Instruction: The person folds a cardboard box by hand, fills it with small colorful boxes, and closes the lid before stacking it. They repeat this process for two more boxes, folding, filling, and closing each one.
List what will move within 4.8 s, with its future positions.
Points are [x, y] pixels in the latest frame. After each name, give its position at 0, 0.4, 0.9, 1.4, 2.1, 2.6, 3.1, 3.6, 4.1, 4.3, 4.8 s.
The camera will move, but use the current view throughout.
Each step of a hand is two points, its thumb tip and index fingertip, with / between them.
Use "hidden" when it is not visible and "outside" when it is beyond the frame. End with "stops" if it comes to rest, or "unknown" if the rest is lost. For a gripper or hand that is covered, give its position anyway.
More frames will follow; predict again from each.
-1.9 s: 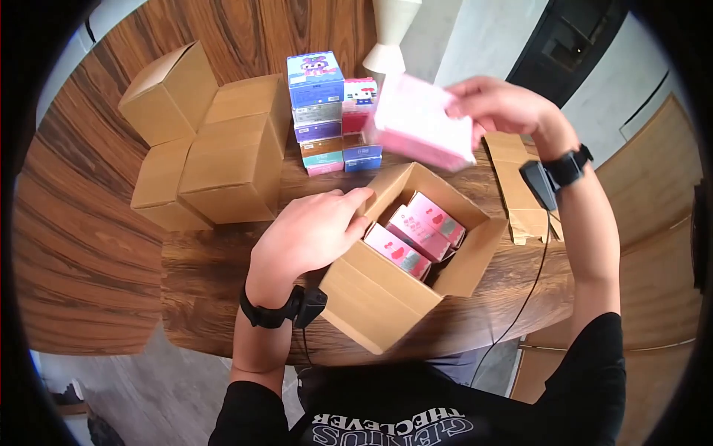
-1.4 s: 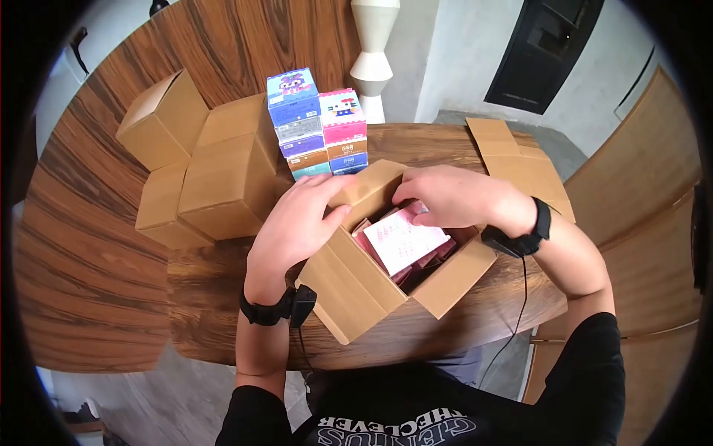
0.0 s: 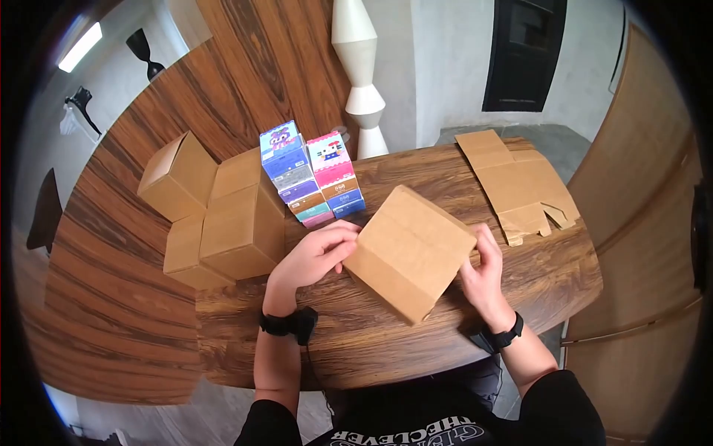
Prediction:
brown cardboard box: [408, 252] [399, 265] [399, 240] [398, 241] [390, 241] [390, 245] [369, 278] [190, 177] [208, 149] [210, 150] [214, 151]
left hand: [350, 247]/[360, 239] [371, 281]/[365, 216] [357, 283]/[366, 232] [366, 287]/[379, 244] [364, 284]/[366, 266] [396, 294]/[371, 268] [389, 324]/[343, 293] [184, 202]/[134, 201] [225, 142]/[180, 144] [230, 140]/[186, 141] [234, 138]/[193, 141]
right hand: [461, 245]/[461, 248] [471, 262]/[474, 231] [434, 254]/[435, 231] [429, 263]/[428, 243] [437, 259]/[428, 252] [429, 279]/[420, 270] [438, 295]/[428, 280] [430, 246]/[426, 241] [425, 252]/[420, 248] [422, 254]/[418, 253] [419, 256]/[415, 256]

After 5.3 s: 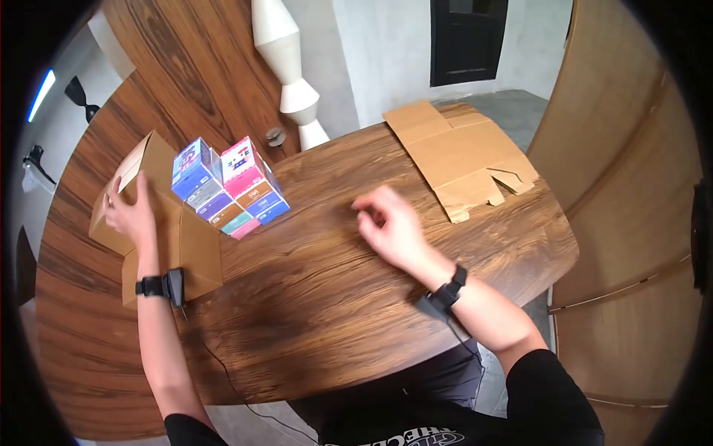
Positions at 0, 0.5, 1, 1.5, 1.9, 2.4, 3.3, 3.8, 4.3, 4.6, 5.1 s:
brown cardboard box: [463, 158] [455, 150] [441, 129] [433, 145] [359, 307] [310, 298] [296, 266] [293, 274] [307, 270] [317, 268] [312, 274]
left hand: [139, 177]/[117, 180] [178, 265]/[187, 260] [193, 291]/[195, 287] [325, 370]/[330, 346] [281, 318]/[219, 228] [262, 243]/[263, 217] [261, 249]/[263, 230] [255, 247]/[257, 245] [261, 261]/[278, 249] [273, 283]/[287, 245] [289, 282]/[292, 245]
right hand: [366, 216]/[364, 206] [445, 195]/[456, 177] [453, 150]/[464, 150] [449, 20]/[466, 22] [277, 178]/[288, 172] [234, 205]/[238, 193] [311, 197]/[292, 196] [331, 329]/[335, 297] [355, 264]/[339, 250] [333, 286]/[328, 269] [355, 347]/[325, 327]

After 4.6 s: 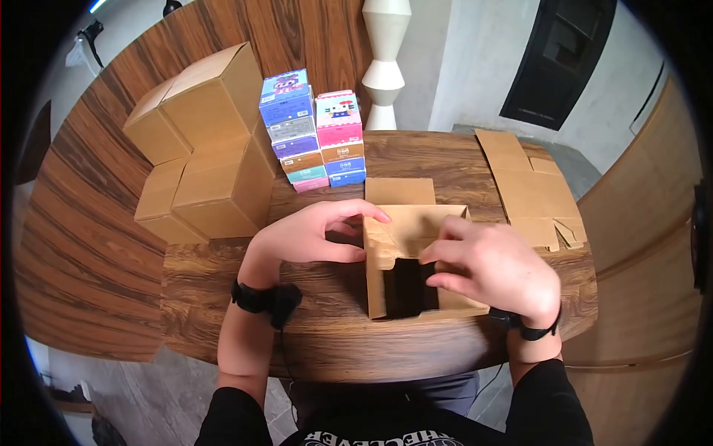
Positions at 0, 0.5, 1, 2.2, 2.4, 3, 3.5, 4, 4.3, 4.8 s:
brown cardboard box: [417, 256] [419, 261] [421, 262] [446, 253] [408, 250] [400, 262] [401, 290] [402, 300] [399, 303] [395, 296]
left hand: [359, 257]/[389, 221] [381, 261]/[391, 222] [379, 263]/[399, 214] [376, 210]/[378, 183] [365, 209]/[372, 216] [367, 218]/[373, 183] [374, 229]/[382, 219] [367, 237]/[375, 235] [374, 241]/[377, 234] [344, 184]/[334, 166]
right hand: [442, 281]/[440, 263] [465, 350]/[441, 323] [444, 301]/[441, 268] [490, 174]/[483, 186] [459, 232]/[454, 218] [473, 314]/[458, 275] [452, 349]/[457, 324] [410, 170]/[411, 132] [354, 168]/[357, 96] [358, 167]/[355, 103]

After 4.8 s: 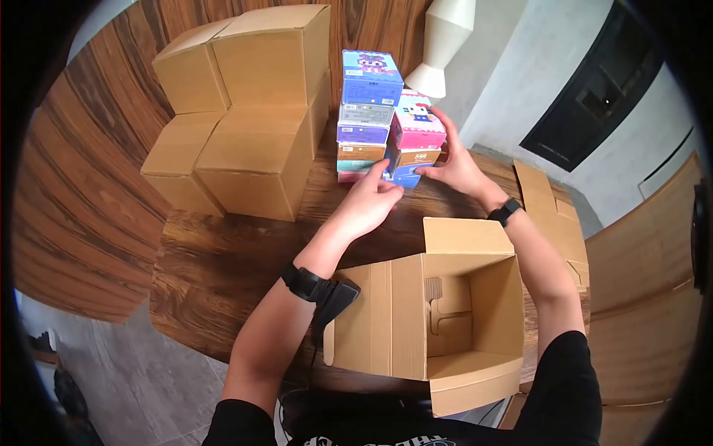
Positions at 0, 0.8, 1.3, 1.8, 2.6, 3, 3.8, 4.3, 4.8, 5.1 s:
stack of three small boxes (pink, brown, blue): [416, 136] [432, 139] [449, 152] [489, 140] [474, 151] [473, 154] [485, 186] [482, 196] [490, 208] [492, 208]
left hand: [402, 187]/[388, 164] [415, 199]/[407, 179] [427, 195]/[416, 159] [431, 191]/[415, 149] [468, 173]/[424, 102] [459, 171]/[416, 104] [448, 203]/[433, 97] [485, 229]/[435, 102] [477, 243]/[443, 111] [480, 237]/[441, 110]
right hand: [417, 173]/[430, 107] [450, 113]/[428, 130] [474, 131]/[443, 143] [530, 127]/[490, 130] [523, 131]/[477, 138] [526, 146]/[488, 152] [519, 201]/[540, 122] [551, 174]/[562, 117] [550, 176]/[540, 150] [535, 195]/[532, 155]

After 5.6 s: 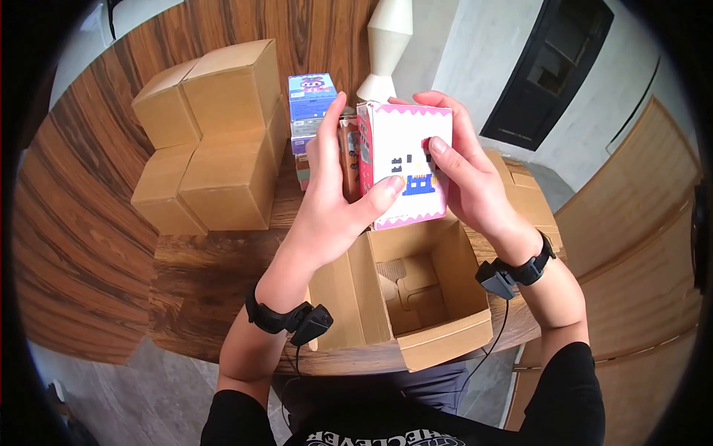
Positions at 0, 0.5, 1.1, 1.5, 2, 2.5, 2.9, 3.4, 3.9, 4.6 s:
brown cardboard box: [407, 288] [407, 288] [407, 288] [403, 288] [410, 277] [411, 267] [407, 268] [417, 264] [399, 274] [398, 266]
stack of three small boxes (pink, brown, blue): [398, 165] [390, 168] [430, 182] [470, 224] [442, 257] [412, 240] [415, 241] [425, 254] stops
small blue patterned box: [350, 166] [350, 166] [350, 166] [350, 166] [350, 166] [350, 166] [350, 166] [350, 166] [352, 166] [413, 151]
left hand: [400, 181]/[338, 103] [396, 187]/[326, 98] [412, 213]/[357, 111] [405, 217]/[380, 194] [391, 213]/[382, 221] [395, 211]/[392, 214] [391, 210]/[383, 209] [394, 227]/[383, 231] [364, 225]/[351, 238] [372, 218]/[355, 234]
right hand: [430, 137]/[414, 96] [419, 139]/[404, 94] [457, 164]/[416, 152] [497, 204]/[461, 207] [433, 266]/[434, 210] [417, 277]/[409, 225] [414, 272]/[416, 220] [388, 133]/[395, 138] [357, 166]/[368, 145] [416, 154]/[429, 133]

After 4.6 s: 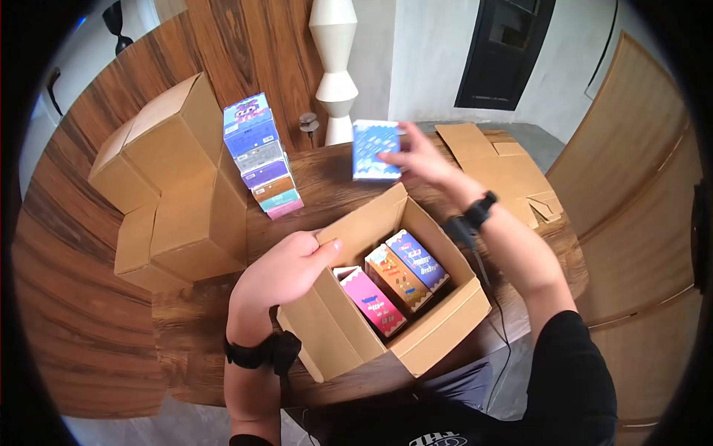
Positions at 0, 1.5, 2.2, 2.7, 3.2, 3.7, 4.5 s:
brown cardboard box: [381, 285] [404, 267] [413, 243] [408, 247] [404, 248] [406, 252] [324, 309]
small blue patterned box: [377, 151] [395, 269] [395, 269] [395, 269] hidden hidden hidden
left hand: [337, 246]/[325, 264] [337, 316]/[328, 319] [379, 234]/[373, 203] [351, 226]/[357, 198] [367, 305]/[375, 270] [381, 299]/[380, 271] [354, 383]/[265, 346]
right hand: [378, 155]/[390, 126] [454, 212]/[455, 199] [454, 230]/[453, 188] [471, 282]/[436, 228] [453, 288]/[433, 263] [443, 285]/[426, 207] [462, 299]/[448, 229]

